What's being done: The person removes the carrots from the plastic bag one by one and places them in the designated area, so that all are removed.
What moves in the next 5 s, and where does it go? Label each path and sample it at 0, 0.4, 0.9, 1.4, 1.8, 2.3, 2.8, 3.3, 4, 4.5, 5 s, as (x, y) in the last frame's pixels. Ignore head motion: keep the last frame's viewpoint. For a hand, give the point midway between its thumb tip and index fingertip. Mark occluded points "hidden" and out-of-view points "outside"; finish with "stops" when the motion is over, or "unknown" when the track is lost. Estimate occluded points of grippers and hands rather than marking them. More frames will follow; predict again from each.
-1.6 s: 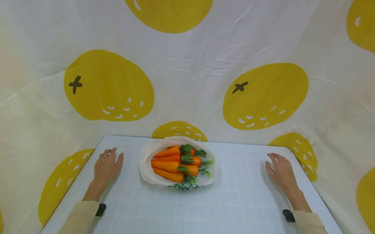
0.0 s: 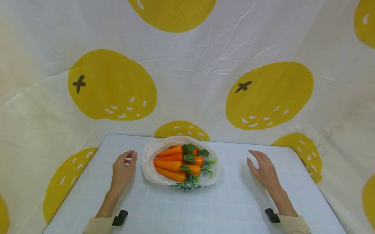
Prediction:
orange carrot with broad green leaves: (170, 166) (170, 166) (170, 166) (170, 166) (170, 166) (170, 166) (170, 166) (169, 165) (173, 162) (182, 155) (193, 148)
left hand: (132, 154) (139, 156) (146, 158) (148, 159) (148, 159) (149, 160) (150, 162) (148, 163) stops
right hand: (250, 157) (239, 156) (223, 154) (207, 154) (194, 156) (181, 160) (170, 167) (168, 169) (174, 166) (183, 160) (194, 152)

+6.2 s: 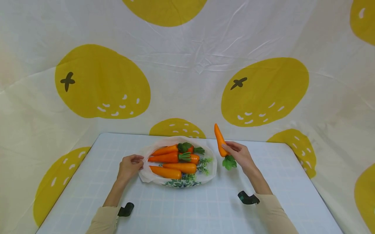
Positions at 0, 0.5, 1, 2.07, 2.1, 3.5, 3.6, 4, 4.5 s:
orange carrot with broad green leaves: (221, 141) (224, 147) (225, 153) (218, 155) stops
left hand: (140, 162) (141, 162) (141, 162) (141, 163) (140, 163) (140, 163) (140, 163) (142, 164) (143, 169)
right hand: (224, 145) (227, 151) (227, 156) (226, 159) (226, 159) (210, 147) (207, 148) (194, 152) (177, 159)

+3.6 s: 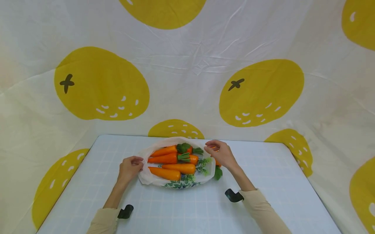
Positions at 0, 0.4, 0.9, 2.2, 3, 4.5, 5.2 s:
orange carrot with feathery leaves: (166, 174) (166, 174) (166, 174) (163, 173) (170, 164) (199, 146) (219, 141)
left hand: (140, 163) (142, 164) (143, 170) (143, 172) (143, 173) (143, 164) (141, 165)
right hand: (205, 148) (193, 152) (176, 160) (159, 175) (165, 164) (200, 141) (222, 136)

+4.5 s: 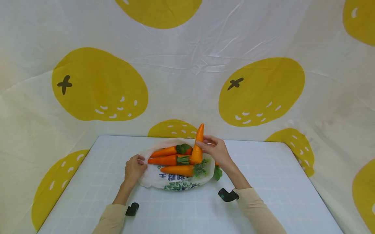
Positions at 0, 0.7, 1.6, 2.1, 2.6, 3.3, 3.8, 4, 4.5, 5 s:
orange carrot with feathery leaves: (198, 146) (219, 141) (229, 149) (228, 154) (226, 155) stops
left hand: (142, 165) (140, 166) (138, 166) (138, 166) (139, 166) (140, 165) (141, 160) (141, 159) (143, 153) (145, 151)
right hand: (199, 141) (222, 136) (231, 144) (229, 150) (227, 152) (226, 152) (222, 147) (218, 145) (203, 148) (185, 153)

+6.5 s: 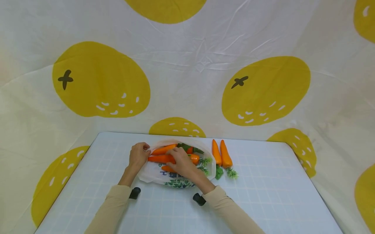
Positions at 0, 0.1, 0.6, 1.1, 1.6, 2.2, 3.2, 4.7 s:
red-orange carrot with green stalks: (163, 159) (163, 159) (163, 158) (163, 159) (169, 158) (176, 147) (195, 137) (232, 134)
right hand: (163, 161) (164, 161) (164, 161) (166, 161) (173, 162) (178, 152) (197, 141) (234, 137)

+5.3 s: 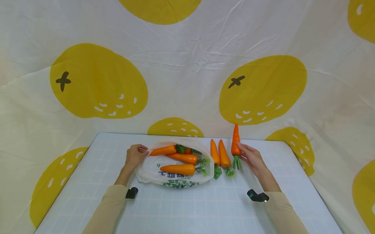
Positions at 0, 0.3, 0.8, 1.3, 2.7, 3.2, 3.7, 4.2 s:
red-orange carrot with green stalks: (236, 141) (236, 146) (234, 150) (232, 152) stops
left hand: (145, 152) (145, 152) (145, 152) (145, 152) (144, 160) (153, 168) (168, 180) (174, 186)
right hand: (239, 144) (239, 149) (236, 153) (234, 154) (230, 150) (220, 148) (204, 152) (187, 159)

